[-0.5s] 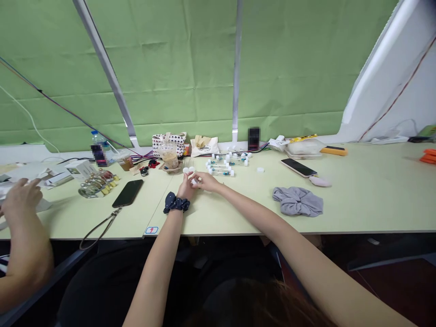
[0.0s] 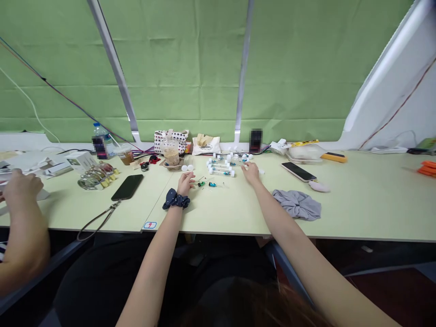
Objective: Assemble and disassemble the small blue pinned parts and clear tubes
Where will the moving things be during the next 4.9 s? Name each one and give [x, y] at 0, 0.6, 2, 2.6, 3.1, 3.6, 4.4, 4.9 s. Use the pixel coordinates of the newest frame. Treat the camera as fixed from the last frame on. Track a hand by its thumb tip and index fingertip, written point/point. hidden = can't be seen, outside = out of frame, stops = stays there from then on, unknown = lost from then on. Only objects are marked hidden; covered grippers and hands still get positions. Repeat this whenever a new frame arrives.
clear tube with blue pinned part: hidden [209, 176] [205, 179] [205, 179] [206, 175] [214, 176] [221, 181] [221, 181]
left hand: [193, 172]/[192, 174] [200, 176]/[198, 171] [192, 176]/[195, 179] [191, 172]/[191, 178] [193, 172]/[195, 176] [185, 170]/[187, 175] [178, 170]/[175, 169] [194, 178]/[192, 173]
right hand: [242, 168]/[243, 166] [216, 168]/[221, 173] [211, 175]/[215, 175] [216, 171]/[218, 178] [214, 175]/[210, 173] [217, 175]/[219, 175] [232, 167]/[231, 171] unknown

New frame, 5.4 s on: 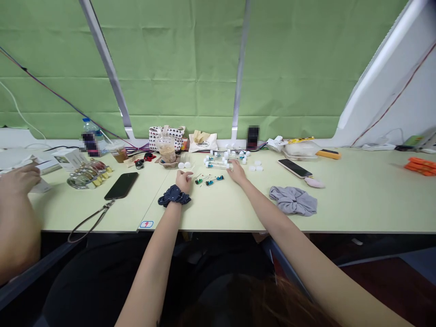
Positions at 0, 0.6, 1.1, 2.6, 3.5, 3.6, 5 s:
clear tube with blue pinned part: [218, 165] [218, 165] [203, 175] [205, 174] [206, 176] [206, 174] [217, 171]
left hand: [191, 178]/[194, 174] [197, 175]/[197, 174] [202, 177]/[200, 169] [192, 170]/[190, 176] [191, 169]/[191, 174] [191, 169]/[190, 174] [184, 168]/[183, 173]
right hand: [230, 169]/[229, 162] [223, 169]/[227, 165] [208, 166]/[209, 167] [216, 176]/[212, 175] [213, 179]/[214, 177] [213, 178]/[214, 176] [222, 173]/[222, 171]

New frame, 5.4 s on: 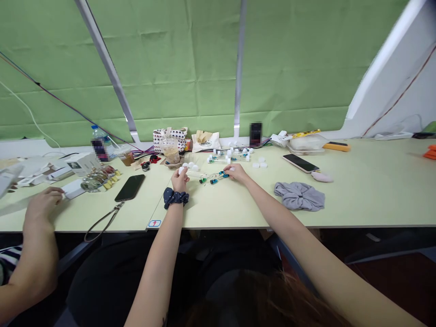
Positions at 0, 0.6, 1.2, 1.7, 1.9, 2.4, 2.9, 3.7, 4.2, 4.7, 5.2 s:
clear tube with green pinned part: hidden hidden hidden [222, 163] [209, 167] [207, 172] [208, 172] [207, 173] [210, 175] stops
left hand: [188, 168]/[186, 169] [185, 174]/[180, 167] [183, 180]/[184, 174] [200, 175]/[194, 166] [206, 176]/[201, 168] [205, 176]/[200, 178] [205, 175]/[199, 180] [205, 174]/[207, 171] [210, 180]/[206, 176] [204, 174]/[205, 183] [203, 174]/[202, 172]
right hand: [224, 173]/[224, 171] [250, 164]/[248, 161] [232, 166]/[225, 161] [231, 156]/[231, 157] [221, 156]/[223, 163] [219, 162]/[222, 170] [219, 163]/[222, 171] [207, 171]/[208, 176] [213, 165]/[217, 175] [215, 166]/[215, 167] [218, 170]/[219, 169]

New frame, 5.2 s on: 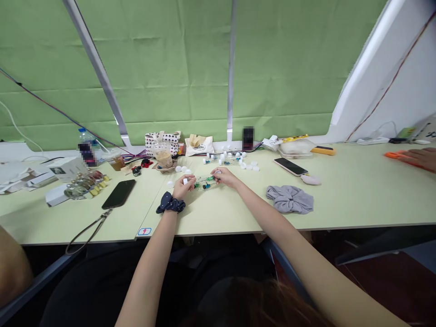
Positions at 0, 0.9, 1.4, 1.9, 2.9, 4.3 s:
clear tube with green pinned part: [206, 179] [206, 181] [207, 181] [214, 178] [217, 182] hidden
left hand: [196, 179]/[195, 177] [195, 179]/[191, 175] [193, 178]/[190, 175] [185, 176]/[179, 175] [182, 185]/[185, 180] [200, 183]/[196, 177]
right hand: [211, 175]/[212, 174] [212, 181]/[212, 181] [212, 181]/[213, 179] [218, 178]/[218, 176] [244, 164]/[242, 162] [213, 167]/[213, 176]

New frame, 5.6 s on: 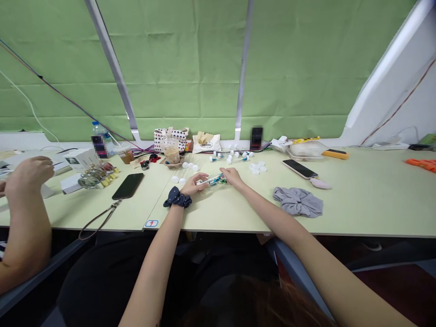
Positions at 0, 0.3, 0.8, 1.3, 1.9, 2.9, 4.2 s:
clear tube with blue pinned part: [212, 180] [215, 177] [206, 174] [207, 178] [209, 178] [205, 174] [220, 177]
left hand: [209, 186]/[209, 177] [206, 176]/[205, 176] [193, 170]/[195, 178] [196, 170]/[196, 171] [197, 172]/[199, 168] [195, 168]/[197, 174] [188, 168]/[184, 169]
right hand: [220, 168]/[222, 177] [221, 167]/[224, 177] [217, 168]/[219, 167] [219, 177]/[218, 178] [214, 179]/[217, 183] [214, 184]/[208, 171] [220, 177]/[220, 176]

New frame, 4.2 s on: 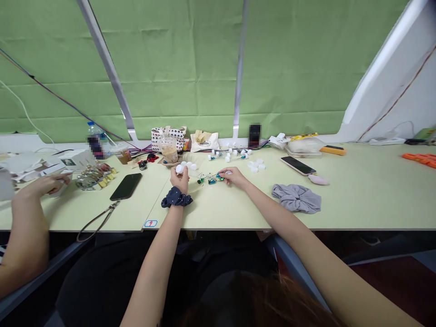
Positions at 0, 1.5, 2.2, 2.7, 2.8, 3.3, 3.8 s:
clear tube with blue pinned part: hidden [235, 158] [204, 172] [213, 173] [214, 173] [212, 174] [208, 171]
left hand: [186, 167]/[182, 169] [189, 181]/[189, 177] [202, 175]/[201, 172] [195, 170]/[198, 173] [197, 171]/[198, 171] [198, 171]/[196, 176] [190, 171]/[191, 177]
right hand: [219, 175]/[219, 174] [234, 165]/[229, 161] [206, 173]/[199, 166] [217, 167]/[217, 168] [218, 165]/[219, 170] [216, 164]/[221, 170] [217, 170]/[217, 166]

